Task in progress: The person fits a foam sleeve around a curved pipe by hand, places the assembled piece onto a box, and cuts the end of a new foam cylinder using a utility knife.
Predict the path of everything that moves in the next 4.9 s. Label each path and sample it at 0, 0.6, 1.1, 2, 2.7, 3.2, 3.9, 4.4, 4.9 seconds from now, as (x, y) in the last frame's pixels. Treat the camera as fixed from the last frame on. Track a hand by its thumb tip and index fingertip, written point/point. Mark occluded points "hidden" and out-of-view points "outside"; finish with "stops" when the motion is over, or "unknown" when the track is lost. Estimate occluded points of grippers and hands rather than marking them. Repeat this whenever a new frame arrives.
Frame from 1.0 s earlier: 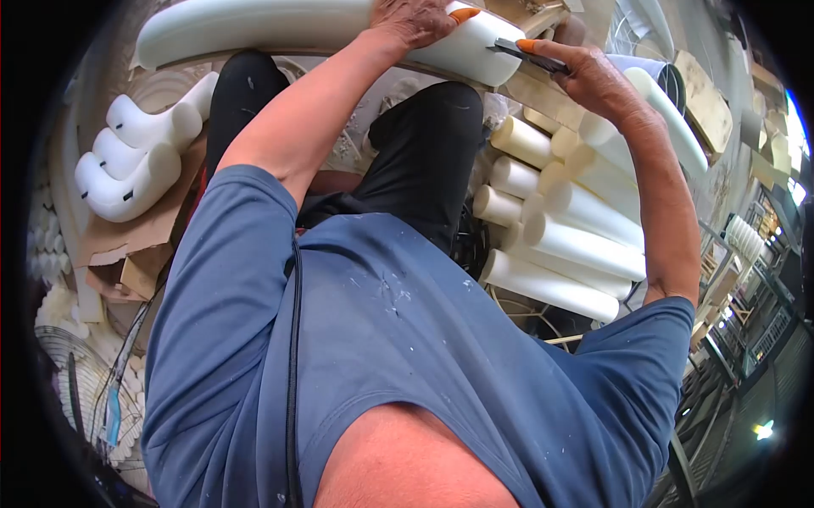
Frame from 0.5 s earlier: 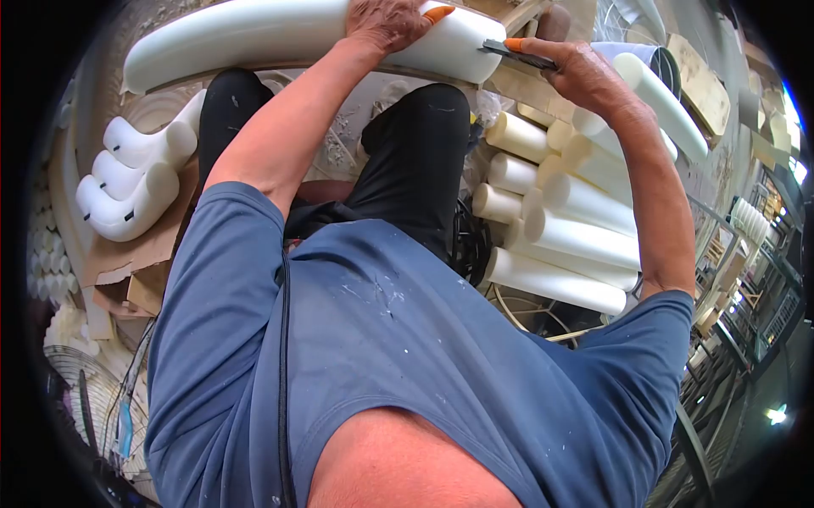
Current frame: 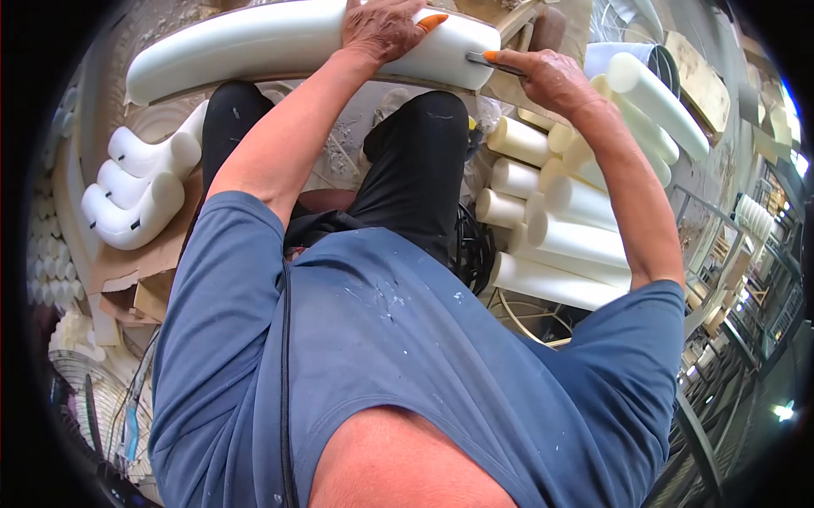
dark utility knife: (500, 65) (503, 64) (612, 62) (545, 80) stops
long white foam cylinder: (309, 38) (312, 39) (308, 34) (301, 23) stops
left hand: (443, 16)/(424, 0) (438, 20)/(420, 6) (426, 16)/(419, 8) (238, 109)/(230, 89) (258, 167)/(244, 135) (144, 289)/(143, 242) (124, 122)/(121, 93) (233, 110)/(218, 104) (230, 110)/(217, 103)
right hand: (532, 73)/(489, 54) (537, 71)/(492, 55) (653, 113)/(639, 51) (524, 85)/(538, 85) (390, 119)/(400, 94) (386, 119)/(395, 98) (385, 121)/(392, 100) (383, 89)/(397, 77) (397, 83)/(407, 78)

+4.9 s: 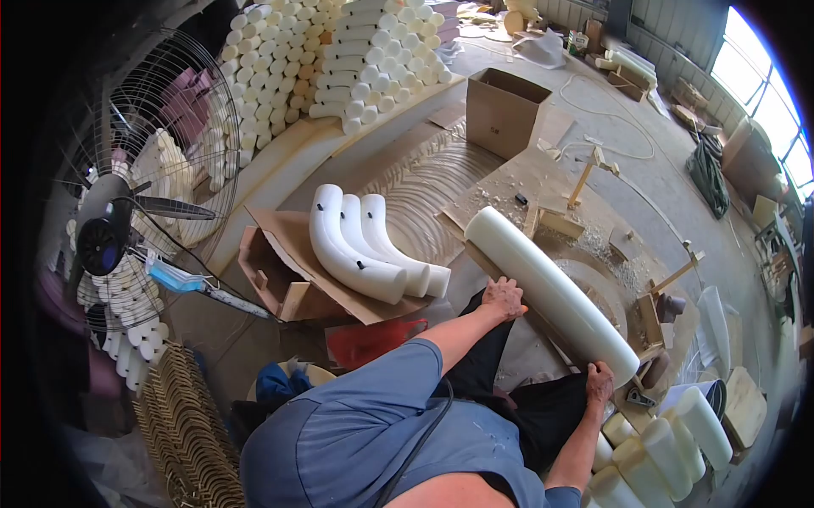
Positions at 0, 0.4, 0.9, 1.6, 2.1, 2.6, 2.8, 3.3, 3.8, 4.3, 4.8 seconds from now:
left hand: (524, 310)/(516, 297) (522, 310)/(513, 297) (522, 310)/(515, 297) (522, 309)/(515, 297) (524, 310)/(516, 297) (522, 309)/(515, 296) (523, 308)/(516, 296) (445, 237)/(447, 234) (454, 226)/(456, 236) (458, 231)/(468, 243) (490, 233)/(489, 208)
right hand: (593, 364)/(595, 365) (593, 364)/(596, 365) (592, 365)/(596, 364) (592, 365)/(596, 364) (564, 356)/(570, 342) (556, 353)/(562, 342) (557, 355)/(561, 347) (623, 383)/(632, 377) (619, 387)/(615, 380) (625, 389)/(618, 385) (630, 364)/(643, 360)

